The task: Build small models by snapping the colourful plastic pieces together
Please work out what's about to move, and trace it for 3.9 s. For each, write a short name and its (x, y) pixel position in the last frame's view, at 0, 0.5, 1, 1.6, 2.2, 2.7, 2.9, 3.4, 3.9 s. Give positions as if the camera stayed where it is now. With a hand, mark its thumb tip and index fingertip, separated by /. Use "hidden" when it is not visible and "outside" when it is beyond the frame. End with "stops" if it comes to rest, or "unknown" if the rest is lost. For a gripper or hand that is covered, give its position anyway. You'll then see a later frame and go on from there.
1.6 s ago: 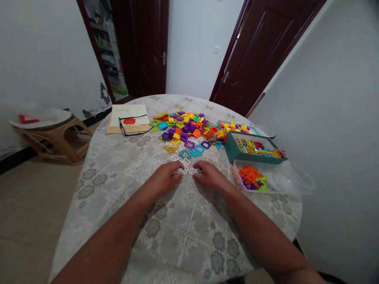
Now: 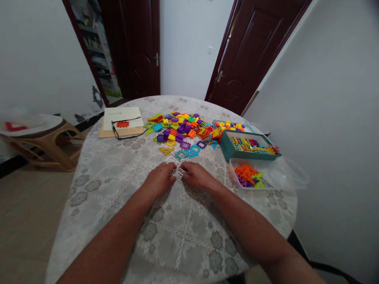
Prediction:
stack of white plastic window pieces: (179, 173) (180, 174) (180, 173) (178, 174) (177, 174) (212, 166) (261, 156) (279, 176) (279, 176)
left hand: (173, 178)/(176, 171) (174, 178)/(176, 173) (174, 179)/(174, 173) (172, 180)/(174, 175) (168, 179)/(172, 177) (177, 174)/(175, 173) (173, 170)/(170, 168) (164, 164)/(162, 163) (166, 168)/(166, 162)
right hand: (184, 175)/(180, 174) (183, 178)/(178, 174) (182, 178)/(178, 171) (180, 179)/(175, 172) (179, 179)/(176, 172) (209, 169)/(208, 165) (259, 159)/(256, 155) (299, 168)/(294, 160) (222, 162)/(218, 159)

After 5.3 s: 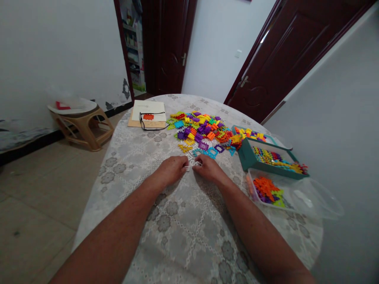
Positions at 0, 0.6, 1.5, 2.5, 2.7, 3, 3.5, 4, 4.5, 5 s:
bunch of white plastic window pieces: (192, 163) (191, 162) (187, 159) (182, 163) (186, 157) (190, 161) (267, 170) (300, 199) stops
left hand: (185, 169)/(187, 170) (185, 170)/(191, 160) (181, 168)/(184, 165) (178, 165)/(184, 161) (180, 165)/(188, 155) (184, 166)/(190, 158) (185, 167)/(188, 162) (184, 168)/(186, 163) (186, 169)/(188, 166) (185, 171)/(188, 167)
right hand: (195, 167)/(195, 163) (194, 169)/(193, 165) (190, 161)/(190, 157) (184, 169)/(178, 162) (184, 167)/(178, 162) (194, 165)/(191, 162) (269, 173)/(266, 165) (337, 194)/(330, 185) (234, 168)/(228, 161) (207, 159)/(208, 151)

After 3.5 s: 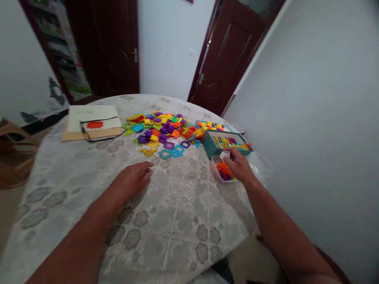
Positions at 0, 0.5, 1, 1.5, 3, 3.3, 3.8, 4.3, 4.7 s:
bunch of white plastic window pieces: (225, 155) (251, 171) stops
blue square plastic pieces: (175, 152) (175, 152) (175, 152) (175, 155) (166, 157) (163, 159) (155, 161) (165, 159) (150, 163)
left hand: (150, 174)/(154, 167) (150, 174)/(153, 169) (152, 175)/(155, 171) (152, 178)/(156, 173) (151, 177)/(156, 172) (151, 177)/(156, 172) (153, 167)/(151, 162) (155, 169)/(153, 164) (152, 164)/(156, 164)
right hand: (226, 158)/(224, 152) (270, 160)/(266, 156) (198, 161)/(192, 156) (175, 159)/(175, 150) (170, 154)/(168, 151) (162, 164)/(163, 159) (156, 169)/(156, 166) (166, 163)/(166, 161) (150, 175)/(147, 169)

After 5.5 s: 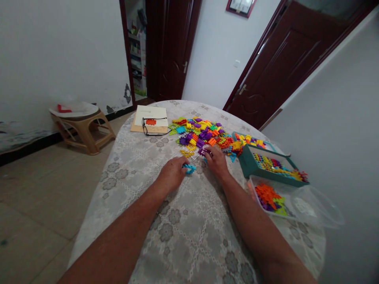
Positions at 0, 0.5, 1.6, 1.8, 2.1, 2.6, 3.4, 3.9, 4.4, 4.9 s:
blue square plastic pieces: (189, 169) (187, 168) (190, 170) (190, 170) (188, 169) (185, 170) (262, 157) (286, 167) hidden hidden
purple square plastic piece: (204, 152) (185, 162) (185, 165) (185, 165) (186, 164) (184, 164) hidden hidden hidden hidden
dark purple square frame piece: (222, 154) (222, 154) (219, 151) (202, 154) (190, 161) (188, 162) (266, 153) hidden hidden hidden
left hand: (185, 170)/(190, 167) (182, 169)/(185, 160) (186, 173)/(188, 171) (185, 173)/(187, 169) (183, 170)/(183, 157) (182, 169)/(183, 157) (192, 172)/(191, 164) (193, 174)/(192, 169) (186, 170)/(187, 166) (185, 170)/(187, 167)
right hand: (205, 154)/(203, 150) (193, 164)/(187, 163) (217, 153)/(215, 153) (202, 157)/(201, 159) (193, 162)/(193, 166) (187, 167)/(184, 165) (264, 159)/(259, 152) (293, 172)/(286, 166) (238, 169)/(233, 165) (211, 165)/(213, 165)

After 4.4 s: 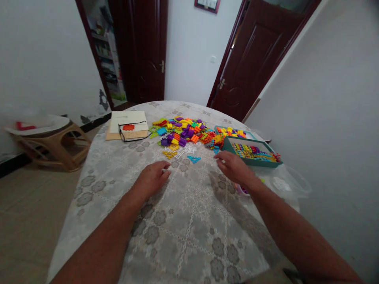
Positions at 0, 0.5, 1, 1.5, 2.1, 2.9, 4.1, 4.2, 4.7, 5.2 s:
blue triangular plastic piece: (194, 159) (193, 159) (169, 156) (169, 155) (175, 170) hidden hidden hidden hidden (259, 191)
yellow triangular plastic piece: (169, 155) (169, 155) (169, 155) (173, 155) (174, 173) hidden hidden hidden hidden hidden
bunch of colourful plastic gear pieces: (212, 140) (212, 140) (212, 140) (212, 140) (212, 140) (212, 140) (208, 141) (208, 141) (200, 153) (192, 164)
left hand: (168, 171)/(170, 167) (167, 172)/(170, 168) (165, 171)/(165, 166) (163, 169)/(164, 164) (164, 171)/(164, 163) (165, 174)/(165, 168) (163, 178)/(167, 173) (163, 178)/(167, 174) (167, 179)/(169, 168) (172, 179)/(169, 166)
right hand: (218, 161)/(214, 158) (195, 162)/(197, 162) (173, 158)/(171, 156) (173, 158)/(174, 152) (176, 176)/(178, 174) (248, 176)/(247, 173) unknown

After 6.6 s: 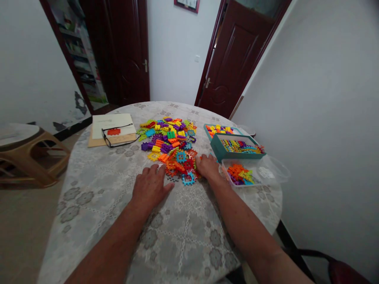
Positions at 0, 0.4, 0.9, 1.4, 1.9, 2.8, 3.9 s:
bunch of colourful plastic gear pieces: (184, 166) (184, 168) (181, 172) (171, 168) (176, 170) (177, 174) (166, 172)
left hand: (170, 182)/(165, 167) (172, 183)/(166, 166) (176, 185)/(171, 164) (162, 175)/(163, 165) (165, 174)/(169, 167) (170, 174)/(174, 168) (155, 179)/(159, 178)
right hand: (197, 156)/(202, 157) (201, 166)/(201, 162) (188, 173)/(190, 162) (181, 170)/(175, 162) (185, 171)/(182, 165) (184, 173)/(176, 161) (174, 185)/(170, 174)

